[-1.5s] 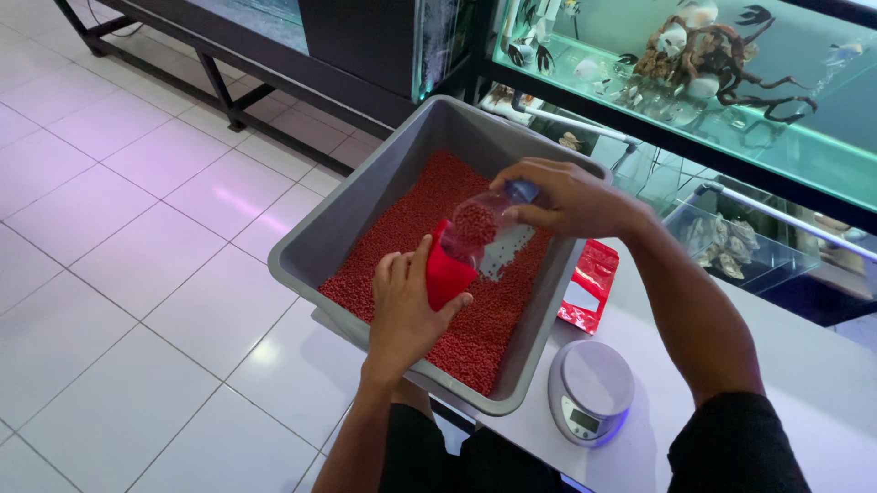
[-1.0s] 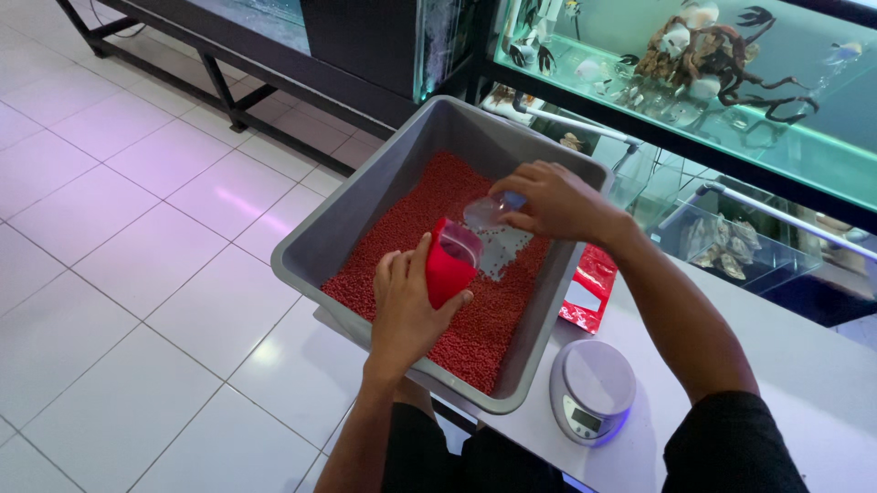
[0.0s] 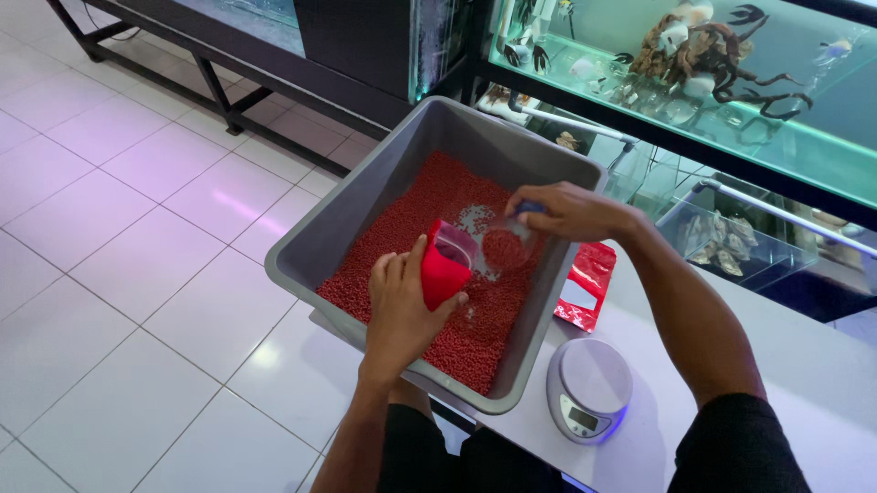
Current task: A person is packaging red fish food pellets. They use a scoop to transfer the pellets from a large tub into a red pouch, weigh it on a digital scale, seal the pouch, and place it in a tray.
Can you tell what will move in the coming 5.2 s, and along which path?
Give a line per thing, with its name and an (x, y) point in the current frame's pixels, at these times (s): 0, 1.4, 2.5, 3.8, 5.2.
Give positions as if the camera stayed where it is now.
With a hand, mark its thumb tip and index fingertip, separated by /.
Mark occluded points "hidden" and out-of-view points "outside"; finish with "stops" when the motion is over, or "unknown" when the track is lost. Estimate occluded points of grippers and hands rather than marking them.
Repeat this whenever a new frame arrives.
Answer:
clear bottle scoop with blue cap: (510, 238) (471, 330) (478, 226) (504, 250) (477, 327)
right hand: (515, 219)/(510, 218) (463, 353)/(476, 338) (500, 229)/(487, 198) (517, 241)/(512, 231) (485, 349)/(475, 326)

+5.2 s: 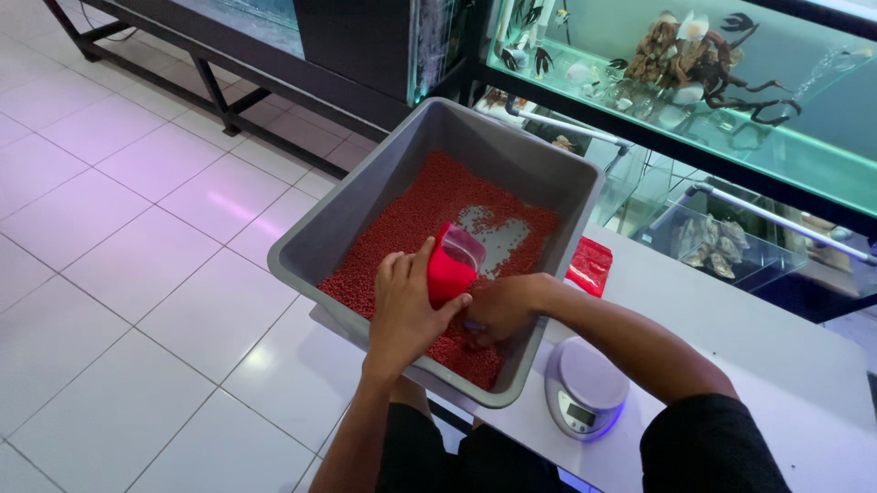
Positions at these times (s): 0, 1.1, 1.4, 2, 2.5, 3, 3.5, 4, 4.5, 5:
clear bottle scoop with blue cap: (477, 326) (485, 225) (493, 201) (470, 333) (491, 284) (503, 211) (493, 196) (468, 320) (498, 257) (490, 214)
right hand: (485, 347)/(474, 325) (507, 215)/(496, 194) (517, 207)/(502, 182) (476, 360)/(474, 343) (496, 282)/(494, 280) (521, 192)/(511, 183) (510, 202)/(501, 173) (472, 339)/(474, 324) (499, 251)/(497, 248) (512, 206)/(502, 186)

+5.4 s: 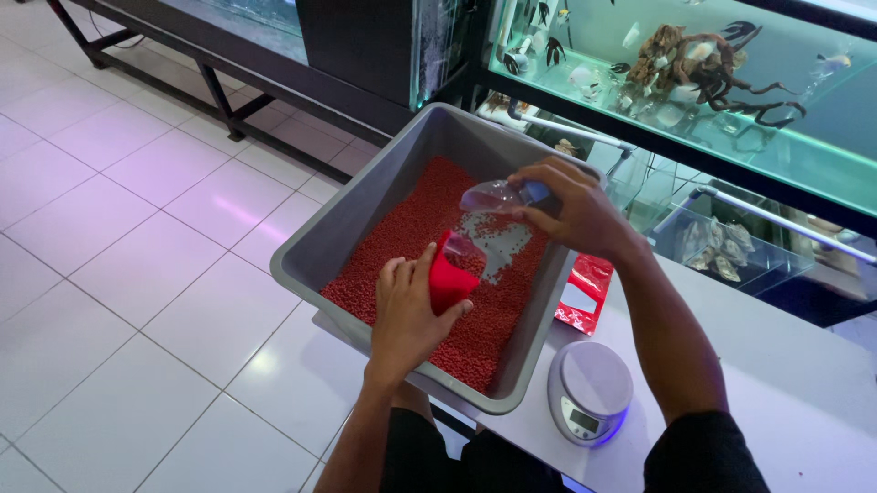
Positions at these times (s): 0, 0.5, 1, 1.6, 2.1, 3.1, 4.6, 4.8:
red stand-up pouch: (454, 274) (447, 271) (446, 270) (460, 279) (524, 281) (718, 447) (708, 440) (680, 404)
clear bottle scoop with blue cap: (499, 196) (467, 318) (465, 330) stops
left hand: (471, 309)/(433, 250) (464, 305)/(420, 242) (464, 308)/(422, 239) (424, 266)/(424, 255) (488, 262)/(490, 239) (688, 413)/(695, 405) (698, 415)/(737, 420) (654, 381)/(685, 380)
right hand: (519, 215)/(514, 182) (476, 306)/(481, 289) (453, 286)/(474, 291) (496, 255)/(504, 263) (536, 298)/(535, 286) (759, 475)/(717, 474) (727, 470)/(713, 430) (705, 434)/(688, 395)

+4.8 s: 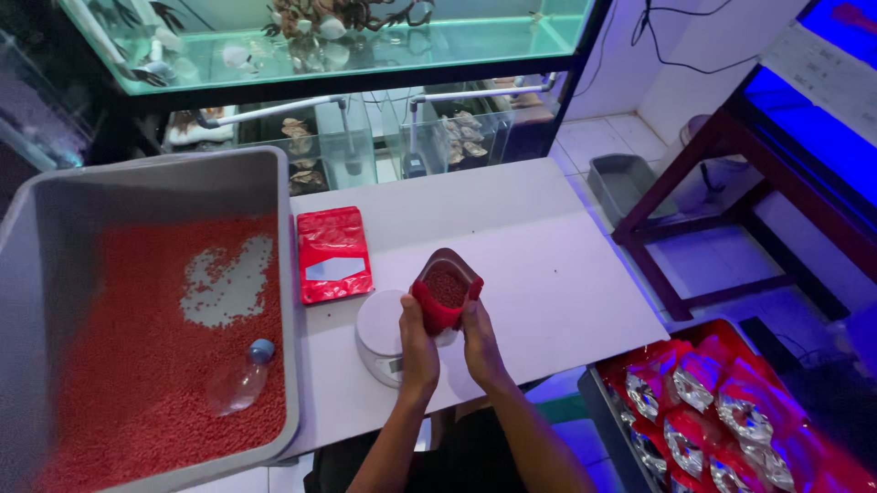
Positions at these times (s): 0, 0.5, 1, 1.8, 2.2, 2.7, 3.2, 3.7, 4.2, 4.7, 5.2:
red stand-up pouch: (445, 293) (394, 296) (399, 301) (399, 301) (400, 304) (364, 296) (329, 307) (309, 313) (324, 308) (363, 297) (401, 297)
left hand: (406, 297)/(436, 274) (348, 292)/(383, 278) (310, 324)/(347, 296) (351, 342)/(340, 320) (404, 340)/(370, 295) (390, 325)/(363, 298) (335, 338)/(324, 307) (328, 338)/(326, 309) (325, 337)/(318, 302) (330, 322)/(333, 289) (366, 311)/(377, 287)
right hand: (471, 301)/(454, 278) (417, 282)/(394, 300) (481, 286)/(430, 269) (448, 307)/(443, 290) (413, 333)/(415, 295) (394, 345)/(407, 276) (382, 323)/(395, 252) (363, 316)/(371, 243) (381, 317)/(388, 254) (390, 344)/(403, 284) (402, 342)/(411, 296)

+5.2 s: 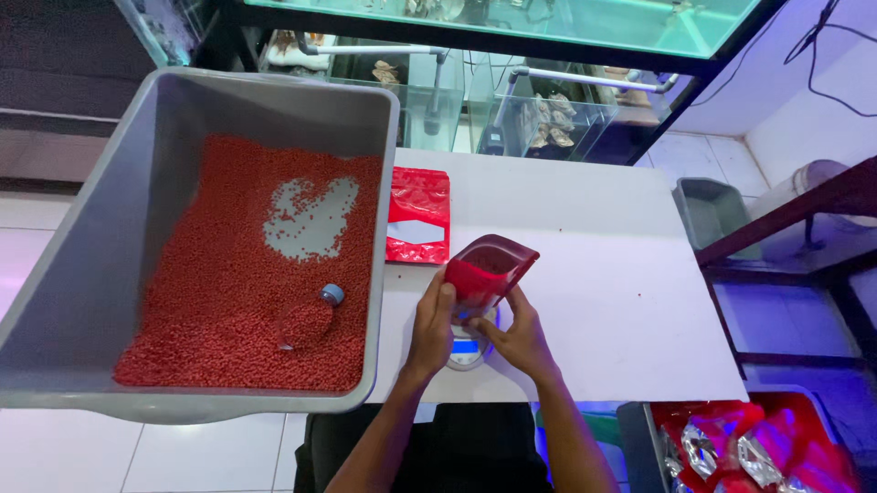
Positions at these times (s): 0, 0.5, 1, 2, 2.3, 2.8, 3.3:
red stand-up pouch: (482, 277) (481, 280) (480, 278) (454, 265) (424, 272) (408, 272) (397, 271)
left hand: (452, 284)/(463, 261) (428, 298)/(446, 248) (459, 314)/(443, 252) (477, 300)/(441, 254) (439, 304)/(405, 267) (418, 304)/(407, 265) (415, 298)/(403, 262)
right hand: (469, 321)/(489, 278) (523, 292)/(496, 261) (507, 299)/(496, 265) (464, 328)/(487, 271) (471, 317)/(508, 247) (465, 296)/(500, 221) (459, 291)/(486, 213)

